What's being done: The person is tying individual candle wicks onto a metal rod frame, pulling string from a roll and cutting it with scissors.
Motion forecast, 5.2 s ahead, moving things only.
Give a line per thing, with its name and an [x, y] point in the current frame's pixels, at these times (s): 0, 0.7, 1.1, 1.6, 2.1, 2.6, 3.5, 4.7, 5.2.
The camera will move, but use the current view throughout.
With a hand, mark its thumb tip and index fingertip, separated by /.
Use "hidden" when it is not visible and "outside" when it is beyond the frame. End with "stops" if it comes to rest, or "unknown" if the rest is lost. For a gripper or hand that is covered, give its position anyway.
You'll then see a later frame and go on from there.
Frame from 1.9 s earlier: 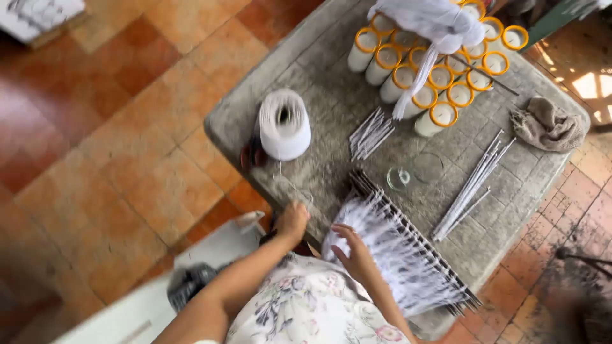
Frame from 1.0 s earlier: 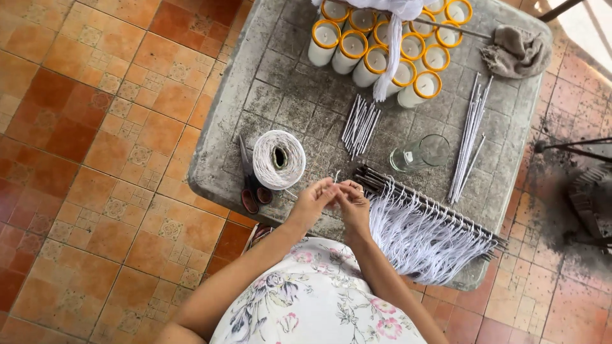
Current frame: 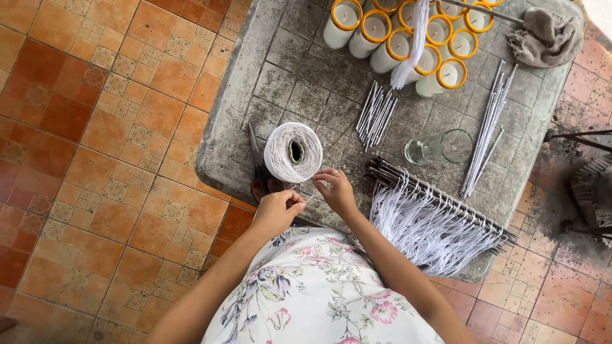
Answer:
thin wooden stick: [337, 141] [413, 183] [486, 222] [492, 247] [489, 248] [493, 253] [518, 221] [512, 221] [518, 222]
strand of white string: [302, 194] [328, 218] [321, 163] [409, 218] [403, 219] [407, 219] [417, 199] [406, 203] [417, 209]
left hand: [304, 207]/[304, 206] [313, 239]/[316, 241] [385, 222]/[390, 217] [401, 216]/[402, 214] [402, 218]/[406, 217] [405, 221]/[408, 224] [423, 220]/[400, 234] [401, 217]/[390, 233] [417, 222]/[406, 241]
right hand: [314, 183]/[313, 180] [344, 206]/[334, 193] [427, 219]/[417, 201] [432, 226]/[423, 220] [413, 223]/[408, 220] [421, 222]/[411, 215] [429, 194]/[423, 194] [424, 200]/[422, 198] [422, 202]/[418, 203]

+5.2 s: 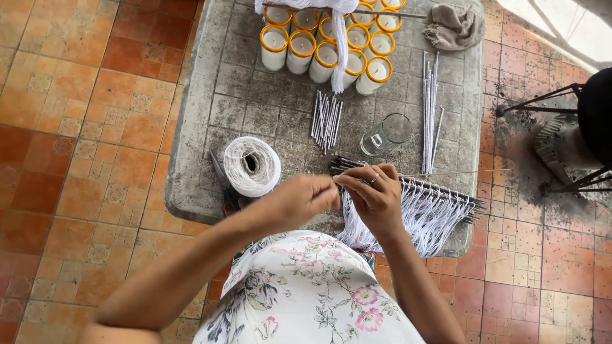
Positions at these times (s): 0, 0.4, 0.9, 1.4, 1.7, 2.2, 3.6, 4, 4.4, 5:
thin wooden stick: [419, 175] [417, 175] [405, 178] [404, 181] [413, 180] [410, 186] [397, 182] [408, 187] [433, 173] [402, 171]
strand of white string: [336, 185] [338, 187] [336, 187] [325, 181] [343, 190] [334, 189] [327, 176] [337, 181] [355, 181] [331, 176]
left hand: [335, 195]/[333, 215] [339, 203]/[336, 222] [330, 191]/[325, 210] [324, 155]/[320, 176] [341, 197]/[343, 204] [338, 173]/[343, 173] [318, 167]/[320, 181] [331, 167]/[335, 181] [354, 172]/[355, 185] [340, 194]/[332, 207]
right hand: [341, 179]/[337, 180] [342, 182]/[338, 182] [338, 190]/[332, 190] [340, 193]/[334, 195] [345, 184]/[341, 187] [345, 187]/[341, 191] [343, 185]/[342, 181] [352, 190]/[353, 188] [372, 179]/[367, 179] [338, 169]/[333, 172]

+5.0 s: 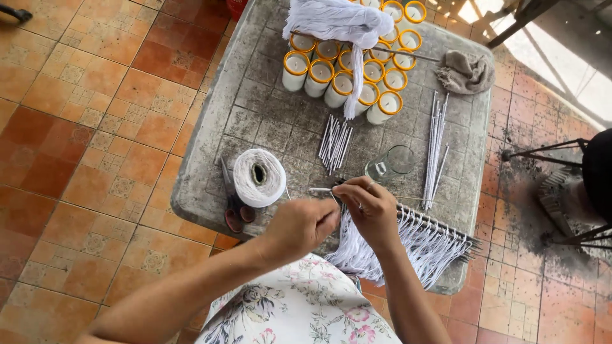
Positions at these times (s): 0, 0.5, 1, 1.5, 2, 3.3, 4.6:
thin wooden stick: [400, 198] [362, 199] [439, 187] [447, 214] [409, 206] [404, 192] [401, 191]
strand of white string: [333, 194] [294, 191] [348, 186] [343, 218] [348, 191] stops
left hand: [339, 212]/[330, 223] [298, 171]/[296, 187] [293, 202]/[298, 210] [294, 199]/[294, 178] [352, 209]/[354, 209] [340, 173]/[343, 180] [346, 199]/[344, 203]
right hand: [340, 188]/[335, 190] [300, 192]/[293, 191] [414, 169]/[409, 172] [399, 196]/[396, 198] [354, 192]/[354, 189] [353, 193]/[349, 193] [348, 187]/[344, 190]

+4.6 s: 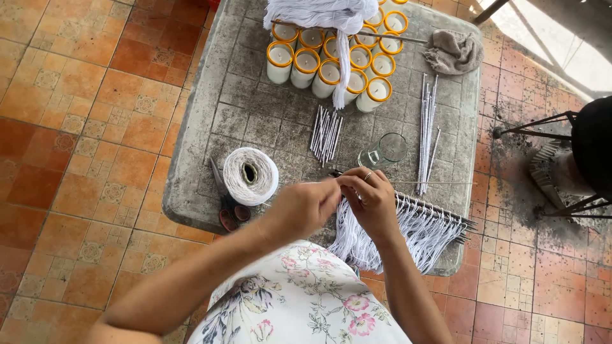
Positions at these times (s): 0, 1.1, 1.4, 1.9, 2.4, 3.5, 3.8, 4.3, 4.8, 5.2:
thin wooden stick: [394, 183] [401, 187] [393, 187] [391, 183] [385, 184] [362, 203] [361, 200] [317, 109] [314, 99] [337, 105]
strand of white string: [338, 185] [342, 188] [332, 187] [333, 183] [329, 186] [312, 242] [314, 245] [336, 190] [340, 187] [334, 187]
left hand: [339, 193]/[337, 197] [343, 190]/[340, 208] [330, 191]/[331, 205] [335, 192]/[337, 201] [329, 188]/[331, 203] [316, 234]/[322, 233] [320, 243]/[324, 239] [339, 185]/[336, 184] [341, 179]/[342, 179] [343, 179]/[341, 180]
right hand: [340, 181]/[337, 185] [342, 190]/[340, 193] [347, 185]/[346, 187] [349, 181]/[344, 182] [343, 183]/[340, 181] [320, 233]/[319, 239] [324, 234]/[325, 235] [331, 202]/[341, 184] [332, 194]/[335, 193] [325, 195]/[334, 194]

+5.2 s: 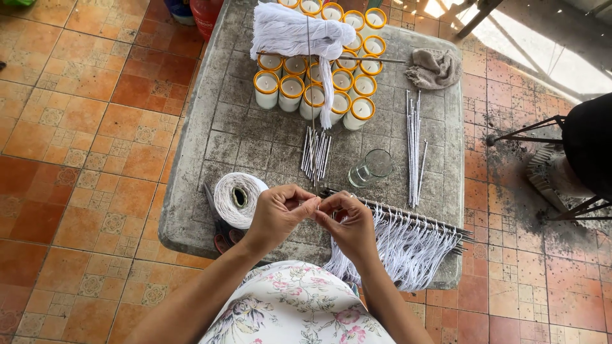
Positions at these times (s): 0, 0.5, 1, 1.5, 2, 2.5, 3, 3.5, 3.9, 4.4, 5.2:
thin wooden stick: [313, 129] [324, 134] [310, 131] [316, 143] [316, 146] [307, 140] [294, 147] [297, 152] [304, 141] [296, 151] [295, 155]
right hand: [309, 215]/[318, 213] [314, 214]/[315, 213] [311, 213]/[312, 215] [315, 209]/[314, 217] [317, 210]/[308, 220] [317, 213]/[307, 225] [322, 216]/[311, 230] [321, 224]/[312, 241] [316, 217]/[307, 221] [322, 215]/[313, 230] [322, 219]/[315, 235]

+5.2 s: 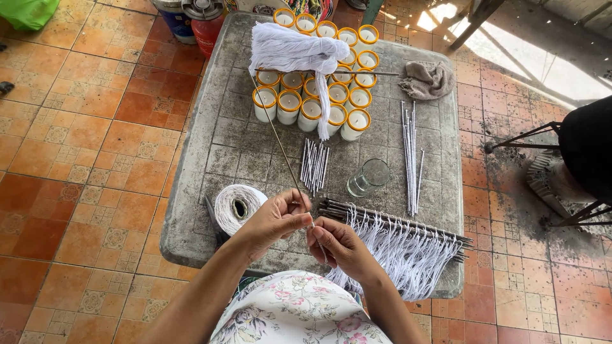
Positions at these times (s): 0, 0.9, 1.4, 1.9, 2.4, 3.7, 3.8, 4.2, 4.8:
thin wooden stick: [289, 166] [295, 163] [294, 167] [300, 172] [297, 170] [334, 202] [362, 184] [348, 180] [326, 173]
strand of white string: [313, 225] [315, 213] [316, 218] [319, 221] [314, 214] [317, 205] [325, 200] [373, 198] [337, 192]
left hand: [315, 217]/[309, 209] [310, 206]/[316, 200] [316, 208]/[311, 209] [318, 210]/[313, 208] [312, 205]/[311, 208] [303, 209]/[305, 218] [290, 212]/[295, 218] [238, 180]/[245, 185] [327, 198]/[336, 185]
right hand: [316, 228]/[310, 244] [322, 222]/[316, 238] [322, 224]/[315, 239] [324, 225]/[317, 241] [322, 226]/[316, 242] [336, 200]/[324, 197] [367, 186]/[357, 183] [570, 199]/[571, 205] [339, 194]/[331, 191]

